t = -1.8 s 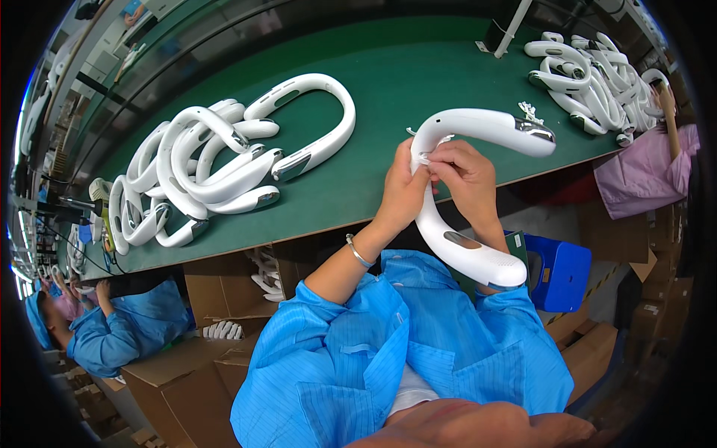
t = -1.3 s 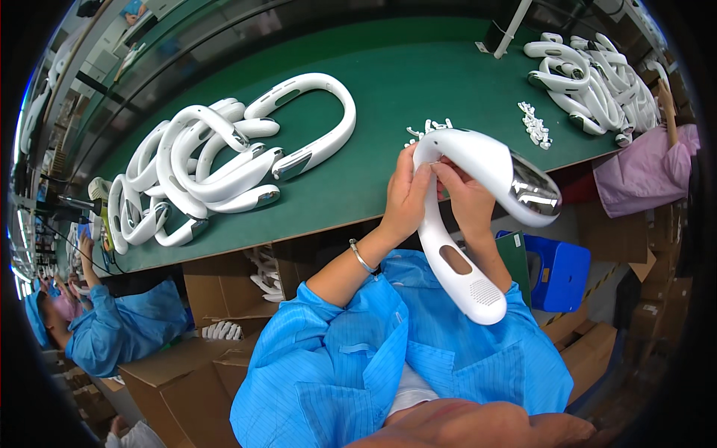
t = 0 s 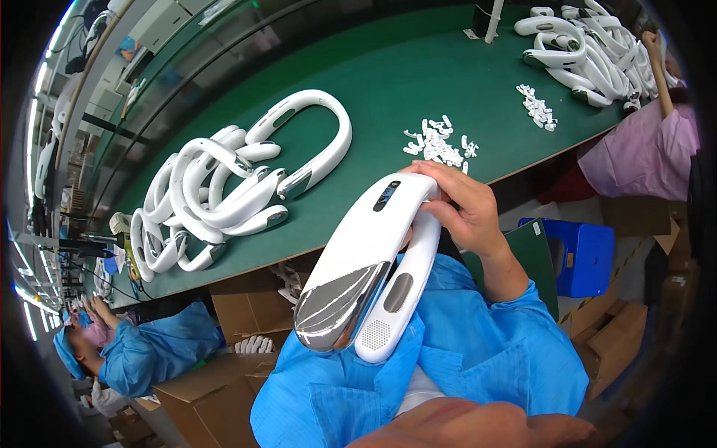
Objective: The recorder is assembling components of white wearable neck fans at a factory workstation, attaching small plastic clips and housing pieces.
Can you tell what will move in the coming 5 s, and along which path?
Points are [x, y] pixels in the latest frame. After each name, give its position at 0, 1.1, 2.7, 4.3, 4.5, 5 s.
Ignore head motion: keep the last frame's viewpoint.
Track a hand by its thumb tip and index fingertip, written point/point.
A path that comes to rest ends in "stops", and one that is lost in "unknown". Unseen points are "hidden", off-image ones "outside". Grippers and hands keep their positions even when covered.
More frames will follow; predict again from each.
white neck fan: [423, 202] [420, 187] [420, 202] [406, 184] [406, 179] [416, 181]
small white plastic clip: hidden hidden hidden hidden [521, 106] [440, 159]
left hand: [401, 195]/[418, 169] [417, 180]/[422, 170] [432, 209]/[429, 174] [405, 178]/[415, 177] [408, 178]/[417, 176] [427, 189]/[418, 163]
right hand: [424, 204]/[422, 171] [415, 197]/[413, 151] [429, 201]/[435, 189] [542, 98]/[541, 92] [526, 105]/[518, 96] [448, 165]/[443, 157]

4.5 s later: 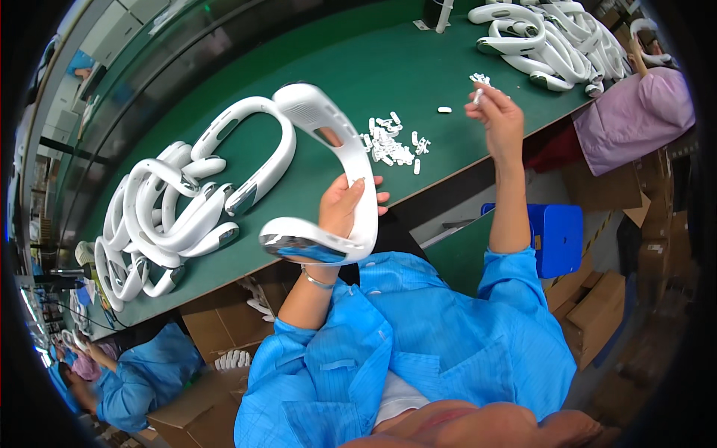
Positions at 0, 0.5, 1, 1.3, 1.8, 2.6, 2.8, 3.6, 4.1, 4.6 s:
white neck fan: [360, 179] [370, 181] [373, 190] [367, 191] [376, 203] [383, 212] [382, 212] [405, 143] [579, 21] [570, 33]
small white plastic clip: [478, 96] [393, 158] [379, 184] [392, 195] [378, 199] hidden hidden hidden hidden hidden
left hand: [361, 179]/[371, 176] [381, 189]/[371, 162] [380, 191]/[367, 160] [374, 191]/[359, 161] [384, 203]/[371, 169] [387, 211]/[387, 185] [385, 209]/[383, 185] [394, 116]/[390, 101] [323, 189]/[314, 173] [327, 200]/[324, 187]
right hand: [483, 95]/[475, 86] [401, 163]/[395, 155] [390, 190]/[381, 174] [391, 201]/[382, 186] [390, 201]/[387, 193] [419, 197]/[413, 178] [402, 203]/[399, 180] [418, 216]/[439, 185] [572, 54]/[578, 42] [575, 69]/[575, 50]

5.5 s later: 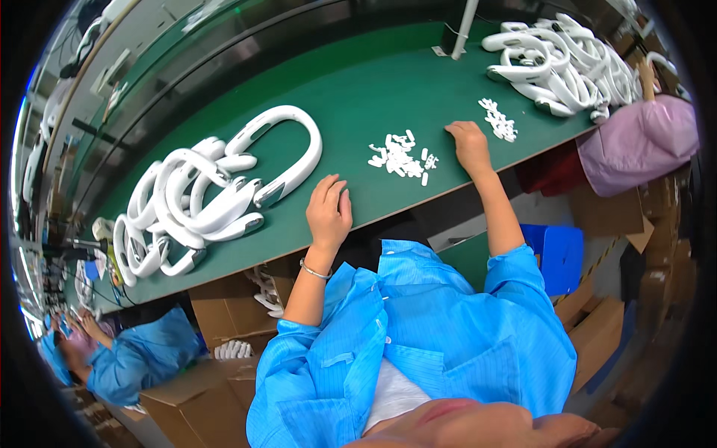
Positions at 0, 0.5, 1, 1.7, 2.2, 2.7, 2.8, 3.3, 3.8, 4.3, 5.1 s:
white neck fan: [305, 119] [310, 113] [293, 57] [258, 97] [302, 112] [321, 152] [315, 173] [338, 185] [338, 174] [342, 178] [344, 184]
small white plastic clip: [467, 129] [473, 128] [379, 109] [340, 120] [332, 117] [333, 155] [331, 187] [335, 178] [339, 171] [345, 177] hidden
left hand: [345, 193]/[342, 184] [308, 176]/[298, 161] [310, 137]/[278, 120] [259, 167]/[269, 160] [298, 186]/[325, 174] [341, 186]/[307, 151] [334, 180]/[321, 151] [340, 167]/[337, 154] [348, 179]/[339, 161] [352, 186]/[341, 162] [349, 185]/[348, 168]
right hand: [454, 135]/[450, 127] [472, 130]/[472, 124] [389, 114]/[385, 103] [346, 130]/[342, 116] [340, 122]/[346, 100] [351, 145]/[341, 123] [348, 167]/[333, 143] [352, 161]/[347, 149] [349, 167]/[346, 161] [369, 179]/[364, 172] [360, 182]/[357, 164]

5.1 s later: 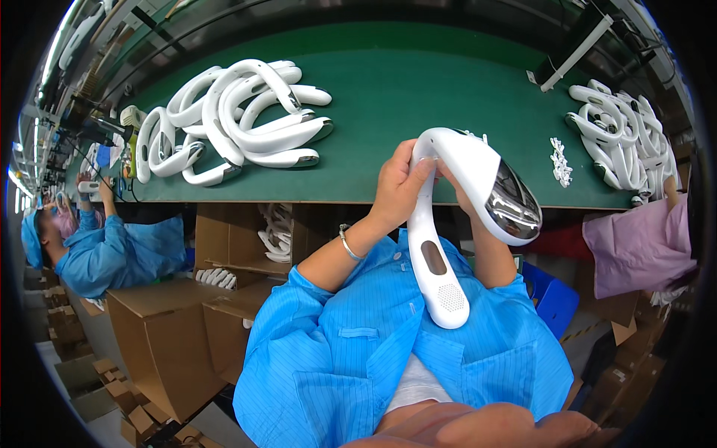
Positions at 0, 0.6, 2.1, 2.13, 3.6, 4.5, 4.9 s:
white neck fan: [425, 157] [432, 164] [428, 169] [428, 166] [402, 146] [437, 153] [458, 158]
left hand: [430, 159]/[432, 143] [428, 151]/[440, 149] [433, 176]/[437, 153] [431, 177]/[434, 153] [399, 144]/[409, 146] [440, 152]/[441, 152] [462, 150]/[465, 154]
right hand: [438, 161]/[441, 143] [440, 164]/[435, 142] [432, 168]/[440, 154] [431, 169]/[437, 155] [589, 29]/[585, 20] [559, 146]/[561, 141] [571, 153]/[573, 149]

